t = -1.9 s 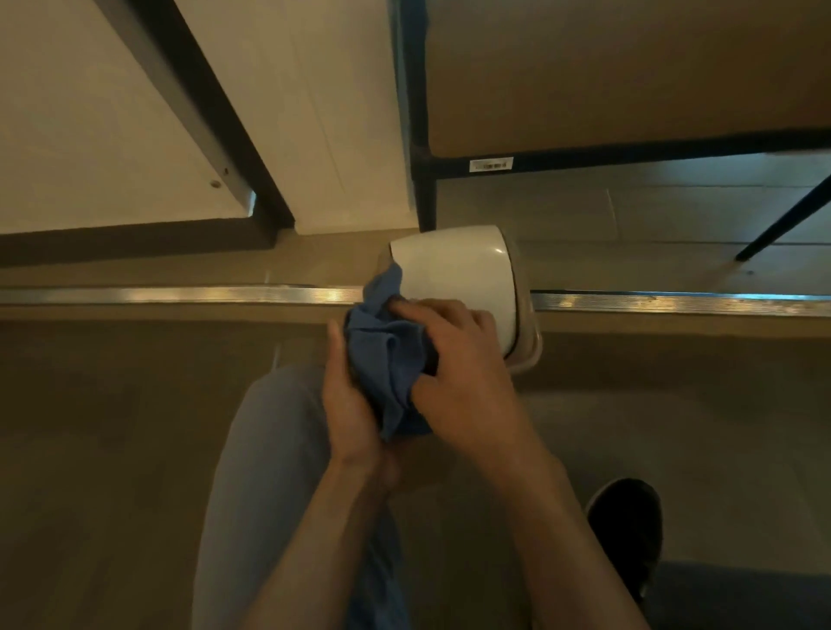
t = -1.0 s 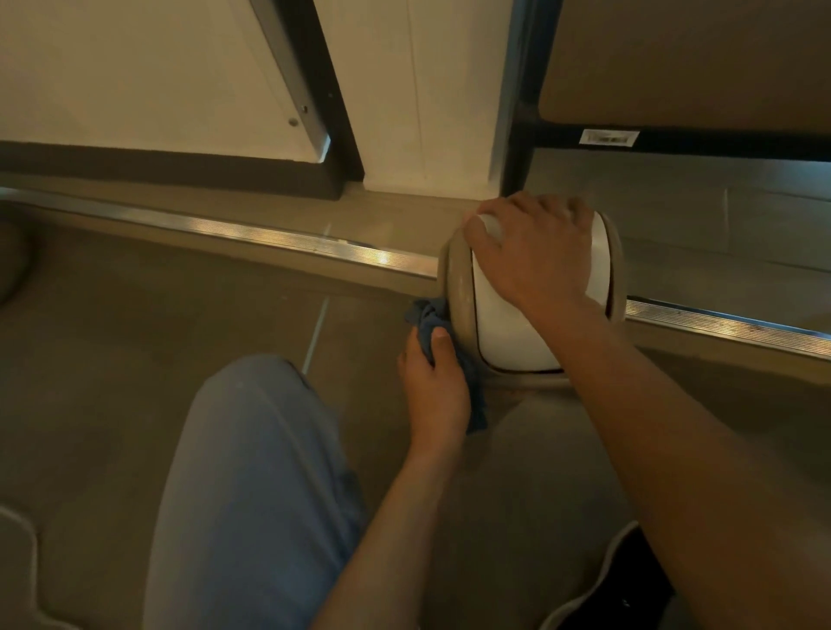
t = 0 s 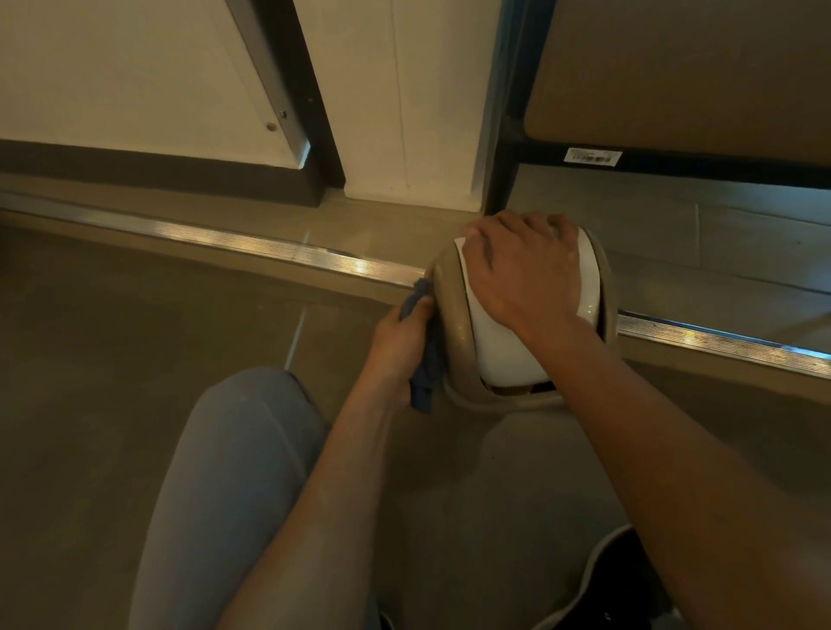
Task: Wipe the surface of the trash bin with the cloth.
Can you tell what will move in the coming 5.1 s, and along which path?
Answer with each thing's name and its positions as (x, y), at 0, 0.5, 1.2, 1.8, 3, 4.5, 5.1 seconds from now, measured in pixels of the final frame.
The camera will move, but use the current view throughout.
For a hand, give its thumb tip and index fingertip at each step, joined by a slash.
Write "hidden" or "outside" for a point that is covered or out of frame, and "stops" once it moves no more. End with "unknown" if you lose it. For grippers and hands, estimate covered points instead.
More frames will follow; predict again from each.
blue cloth: (427, 348) (408, 269) (428, 254) (411, 275) (436, 322) (477, 324) (536, 292)
small beige trash bin with white lid: (523, 316) (525, 314) (535, 316) (537, 322) (535, 318) (535, 315) (557, 344)
left hand: (435, 302)/(441, 311) (452, 238)/(444, 252) (487, 237)/(477, 255) (459, 250)/(451, 276) (445, 335)/(429, 320) (497, 348)/(495, 296) (512, 248)/(518, 201)
right hand: (480, 234)/(482, 242) (483, 232)/(484, 244) (486, 232)/(485, 236) (490, 234)/(488, 245) (489, 237)/(495, 241) (520, 218)/(502, 221) (576, 193)/(547, 185)

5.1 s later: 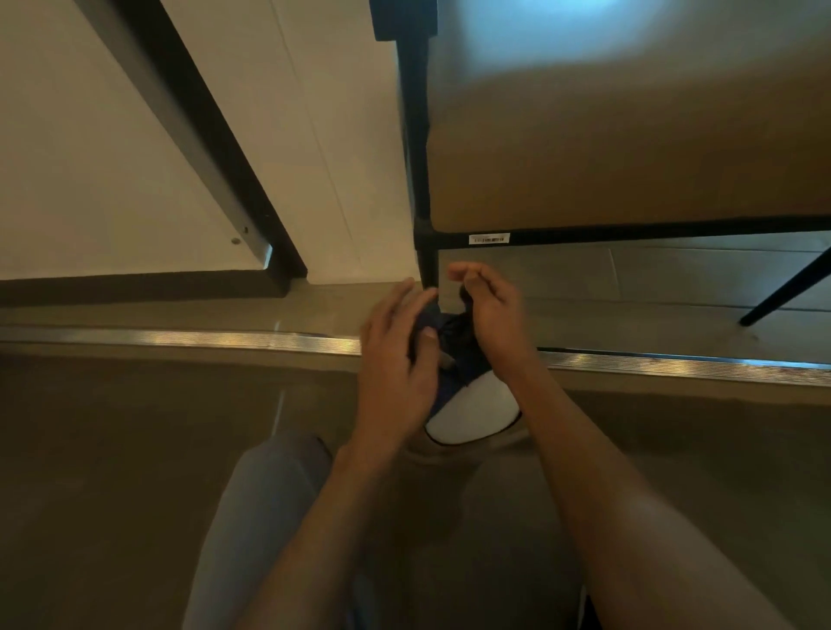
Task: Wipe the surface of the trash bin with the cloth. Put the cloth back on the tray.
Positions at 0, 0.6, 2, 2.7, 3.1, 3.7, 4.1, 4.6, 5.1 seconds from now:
blue cloth: (453, 353) (416, 338) (465, 304) hidden hidden hidden hidden hidden hidden
left hand: (425, 323)/(424, 287) (408, 285)/(415, 271) (431, 315)/(433, 296) unknown
right hand: (470, 273)/(447, 270) (420, 335)/(419, 305) (480, 269)/(471, 278) unknown

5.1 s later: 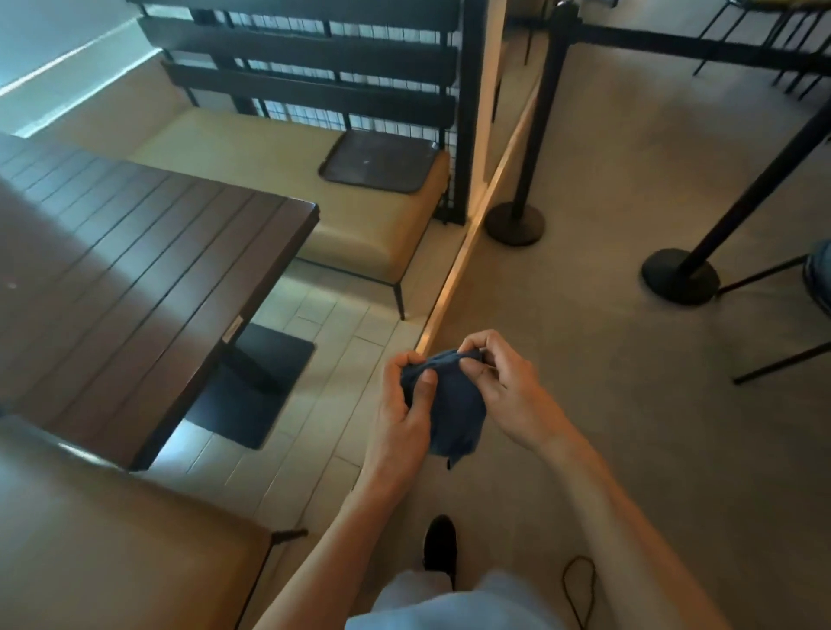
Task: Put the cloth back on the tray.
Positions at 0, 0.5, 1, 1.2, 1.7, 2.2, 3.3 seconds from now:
blue cloth: (452, 404) (489, 245) (521, 132) (513, 117) (463, 80) (422, 91) (404, 157)
left hand: (429, 376)/(428, 364) (475, 215)/(473, 210) (504, 117)/(503, 111) (495, 103)/(495, 98) (447, 71)/(447, 68) (411, 86)/(407, 85) (383, 158)/(381, 163)
right hand: (461, 359)/(459, 357) (500, 208)/(498, 205) (522, 110)/(521, 105) (513, 96)/(511, 94) (460, 64)/(458, 64) (419, 84)/(413, 83) (396, 147)/(395, 150)

